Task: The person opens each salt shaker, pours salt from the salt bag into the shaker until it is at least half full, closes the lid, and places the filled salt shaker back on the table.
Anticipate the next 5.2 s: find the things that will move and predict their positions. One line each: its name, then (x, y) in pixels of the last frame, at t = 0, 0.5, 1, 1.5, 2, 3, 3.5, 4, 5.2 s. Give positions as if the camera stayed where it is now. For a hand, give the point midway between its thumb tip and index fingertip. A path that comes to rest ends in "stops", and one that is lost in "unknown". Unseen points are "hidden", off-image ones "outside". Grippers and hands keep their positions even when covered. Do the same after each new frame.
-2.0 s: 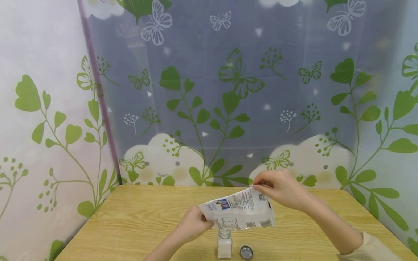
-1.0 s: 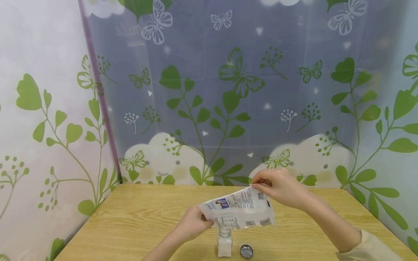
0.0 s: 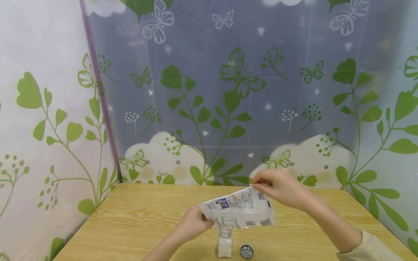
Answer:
white printed plastic salt bag: (240, 210) (243, 211) (247, 212) (253, 215) (259, 222) (263, 222) (272, 219) (291, 210) (322, 216)
left hand: (215, 214) (216, 214) (219, 214) (222, 211) (227, 206) (247, 191) (266, 185) (282, 182) (302, 194)
right hand: (251, 184) (255, 185) (263, 188) (273, 195) (281, 207) (277, 227) (279, 226) (299, 215) (326, 216)

